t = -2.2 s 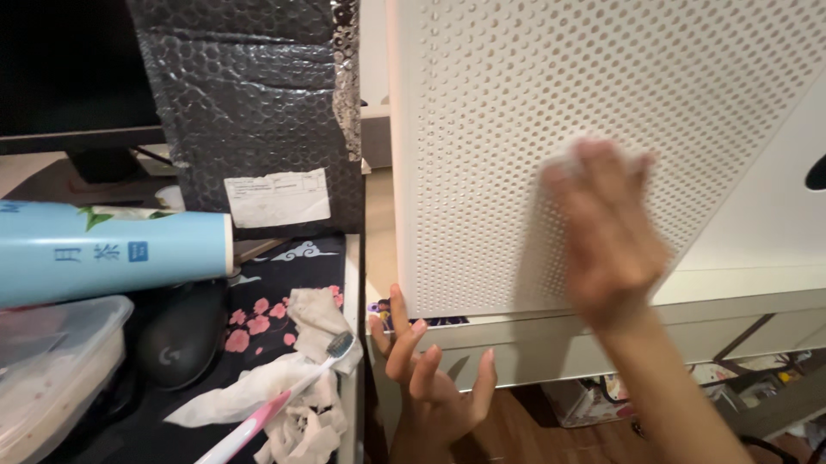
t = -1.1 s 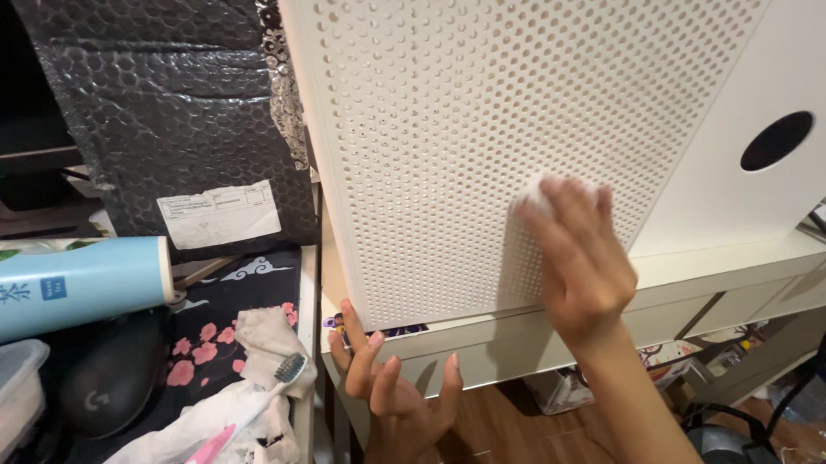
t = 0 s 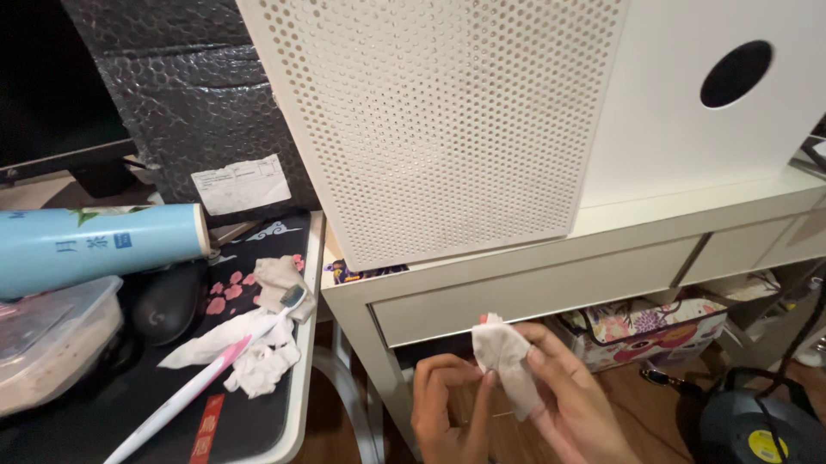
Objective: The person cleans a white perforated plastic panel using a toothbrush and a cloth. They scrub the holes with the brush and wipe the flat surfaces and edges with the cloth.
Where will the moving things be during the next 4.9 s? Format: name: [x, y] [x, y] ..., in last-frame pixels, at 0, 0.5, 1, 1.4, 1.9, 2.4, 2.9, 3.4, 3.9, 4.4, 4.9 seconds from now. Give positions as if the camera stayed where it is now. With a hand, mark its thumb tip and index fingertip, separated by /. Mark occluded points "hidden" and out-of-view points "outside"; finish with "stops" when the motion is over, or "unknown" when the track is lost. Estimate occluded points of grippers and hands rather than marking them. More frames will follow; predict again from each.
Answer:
white cleaning cloth: [505, 357] [525, 459] [516, 443] [525, 405] [531, 390] [508, 362] [506, 377] [524, 364] [482, 373] [556, 212] [380, 223]
left hand: [493, 376]/[476, 371] [488, 441]/[483, 433] [475, 438]/[476, 434] [461, 380]/[458, 378] [503, 391]/[517, 383] [489, 378]/[485, 367] [435, 365]/[446, 358] [494, 397]/[448, 359] [472, 379]/[431, 351] [410, 315]/[360, 290] [390, 284]/[332, 277]
right hand: [535, 346]/[510, 332] [549, 435]/[511, 398] [562, 434]/[527, 406] [574, 359]/[556, 357] [538, 342]/[527, 338] [523, 372]/[529, 313] [549, 362]/[544, 318] [529, 370]/[526, 334] [493, 385]/[502, 327] [534, 233]/[538, 209] [378, 267]/[361, 239]

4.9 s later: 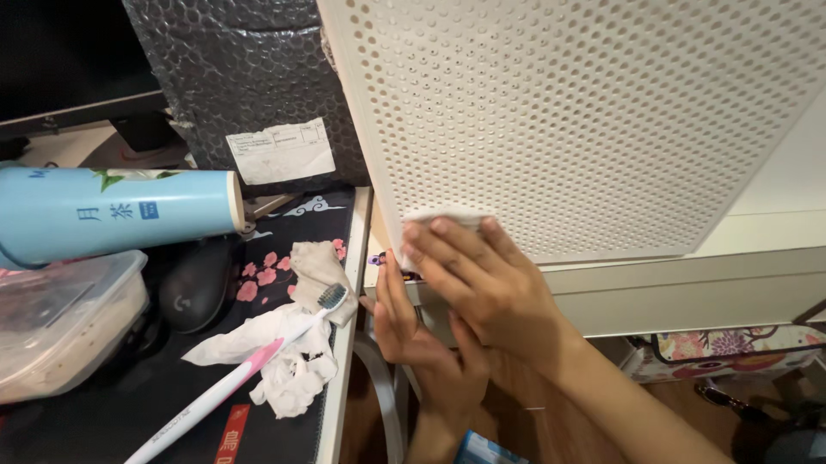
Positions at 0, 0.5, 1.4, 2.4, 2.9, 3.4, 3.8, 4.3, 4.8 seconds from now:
white perforated plastic panel: [561, 110] [540, 122] [576, 18] stops
white cleaning cloth: [445, 224] [498, 245] [754, 272] outside [681, 239] [731, 188] [705, 243] [760, 54] outside
left hand: [452, 302]/[384, 293] [461, 314]/[385, 297] [512, 310]/[428, 278] [583, 388]/[593, 371] [588, 379]/[611, 373] [586, 380]/[608, 378] [576, 371]/[598, 371] [557, 376]/[579, 378] [541, 388]/[550, 374]
right hand: [438, 279]/[420, 242] [490, 284]/[470, 266] [782, 287]/[769, 262] outside [679, 256]/[694, 227] [729, 212]/[748, 185] [693, 266]/[735, 236] [771, 93]/[770, 54] outside

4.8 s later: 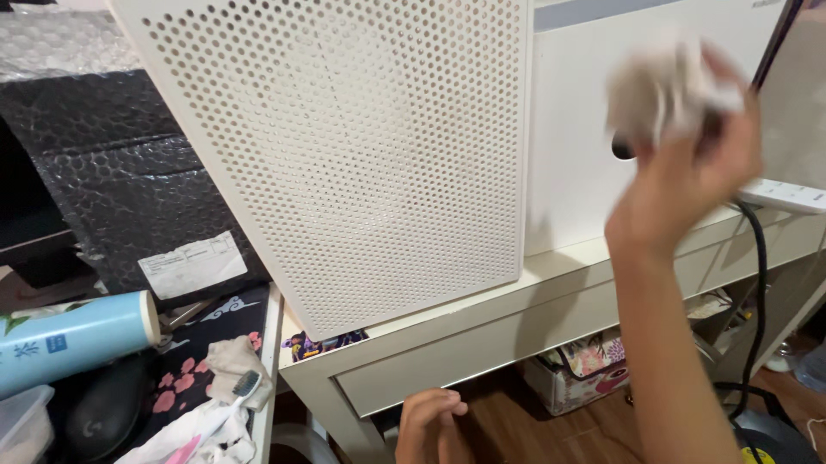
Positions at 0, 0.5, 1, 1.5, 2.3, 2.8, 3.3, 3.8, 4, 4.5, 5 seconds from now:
white cleaning cloth: [665, 93] [480, 192] [564, 174] [501, 258] [493, 390] [502, 432] [514, 383] [492, 263] [493, 282] [497, 264] [482, 271]
left hand: [453, 417]/[455, 402] [445, 421]/[454, 401] [454, 416]/[462, 404] [467, 419]/[477, 403] [457, 405]/[460, 395] [466, 414]/[467, 406] [445, 402]/[442, 379] stops
right hand: [644, 116]/[645, 91] [464, 226]/[443, 217] [563, 196]/[565, 174] [511, 275]/[509, 243] [530, 374]/[514, 374] [521, 414]/[481, 379] [528, 377]/[516, 363] [483, 296]/[485, 269] [491, 304]/[495, 289] [489, 283]/[493, 272] [480, 277]/[490, 275]

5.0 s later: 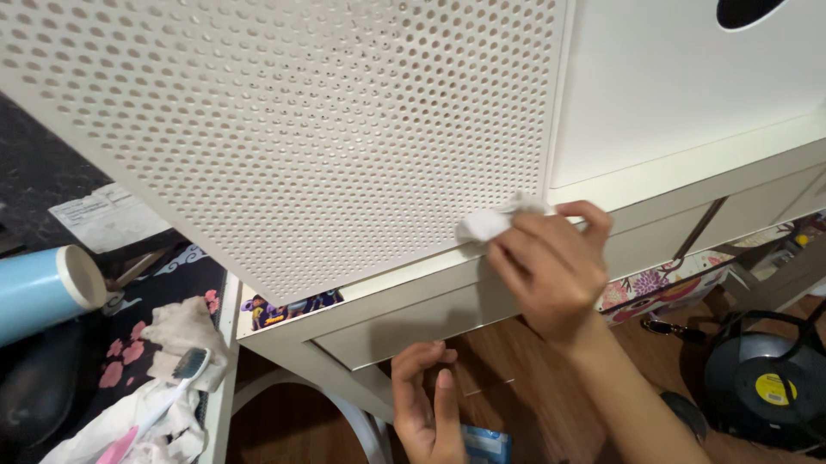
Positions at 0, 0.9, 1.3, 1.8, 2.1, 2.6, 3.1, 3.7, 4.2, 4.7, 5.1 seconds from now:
white cleaning cloth: [498, 220] [481, 215] [494, 208] [542, 195] [551, 190] [516, 204] [534, 201] [537, 210] [557, 200] [536, 207] [431, 242]
left hand: [445, 376]/[439, 353] [444, 379]/[440, 356] [446, 380]/[442, 358] [445, 385]/[440, 361] [442, 382]/[438, 360] [441, 381]/[436, 358] [445, 379]/[442, 357] [457, 379]/[452, 356] [458, 378]/[454, 357] [448, 380]/[445, 360] [429, 385]/[426, 367]
right hand: [494, 229]/[509, 227] [489, 230]/[498, 234] [503, 216]/[509, 223] [514, 217]/[548, 201] [537, 211]/[546, 186] [521, 225]/[528, 211] [517, 222]/[526, 212] [516, 235]/[513, 220] [537, 227]/[539, 214] [525, 218]/[517, 208] [428, 260]/[421, 247]

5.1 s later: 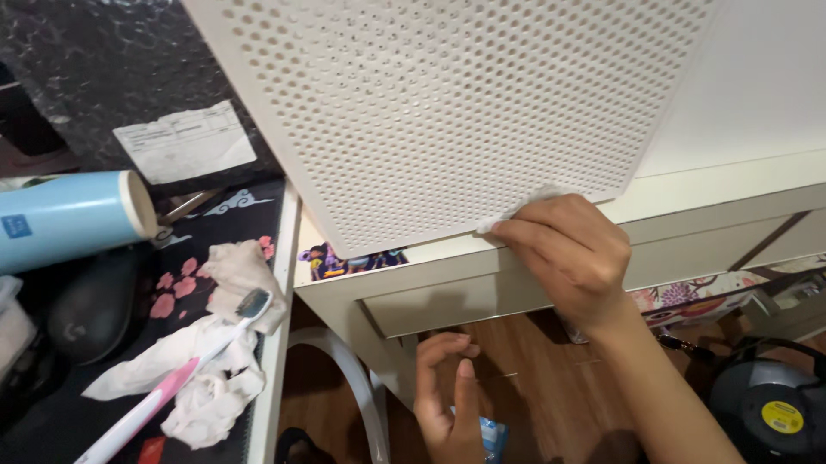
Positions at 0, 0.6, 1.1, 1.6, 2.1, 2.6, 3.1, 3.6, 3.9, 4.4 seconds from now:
white perforated plastic panel: [458, 110] [458, 110] [458, 110] [426, 101] [435, 95] [429, 101] [440, 103] [423, 108] [431, 110] [424, 98]
white cleaning cloth: [510, 215] [378, 211] [393, 198] [381, 183] [558, 189] [471, 205] [483, 212] [494, 219] [604, 194] [619, 194]
left hand: [468, 365]/[467, 346] [414, 381]/[411, 360] [405, 383]/[406, 362] [407, 380]/[408, 363] [437, 375]/[439, 362] [436, 377]/[438, 362] [447, 379]/[448, 364] [445, 375]/[446, 360] [451, 374]/[451, 360] [458, 385]/[460, 370]
right hand: [501, 234]/[500, 219] [368, 253]/[353, 237] [343, 240]/[341, 239] [343, 239]/[339, 230] [511, 211]/[552, 175] [451, 232]/[461, 209] [389, 246]/[373, 236] [486, 223]/[500, 201] [552, 212]/[628, 136] [587, 204]/[636, 124]

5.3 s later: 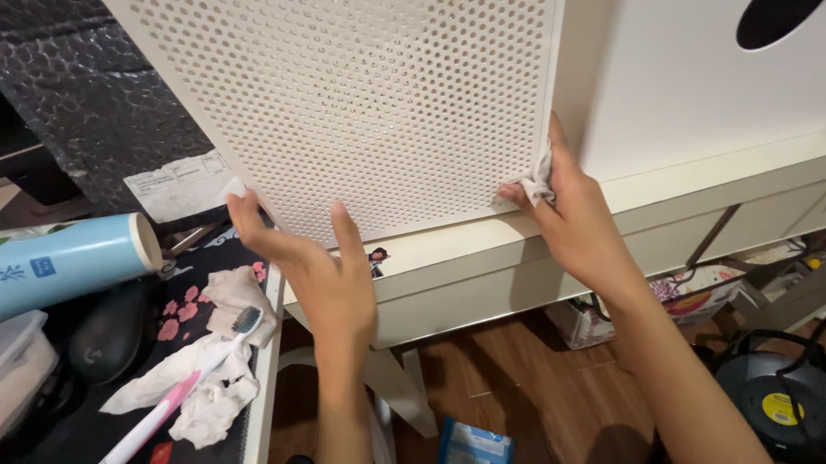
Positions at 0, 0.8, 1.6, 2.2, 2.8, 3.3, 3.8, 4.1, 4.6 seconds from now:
white perforated plastic panel: [361, 110] [365, 106] [363, 87] [338, 81] [342, 70] [349, 85] [332, 79] [329, 78] [367, 84]
white cleaning cloth: [537, 179] [599, 216] [592, 213] [567, 181] [500, 143] [451, 183] [442, 27] [414, 208] [406, 145]
left hand: [341, 210]/[249, 195] [367, 235]/[251, 240] [515, 282]/[494, 292] [508, 306]/[481, 337] [496, 257]/[512, 319] [467, 269]/[458, 303] [450, 273]/[368, 270] [442, 268]/[342, 268] [439, 267]/[341, 259]
right hand: [505, 185]/[534, 106] [570, 224]/[604, 154] [565, 209]/[586, 194] [556, 192]/[561, 177] [497, 165]/[515, 165] [464, 194]/[473, 192] [441, 52]/[452, 65] [412, 218]/[422, 218] [407, 135]/[418, 148]

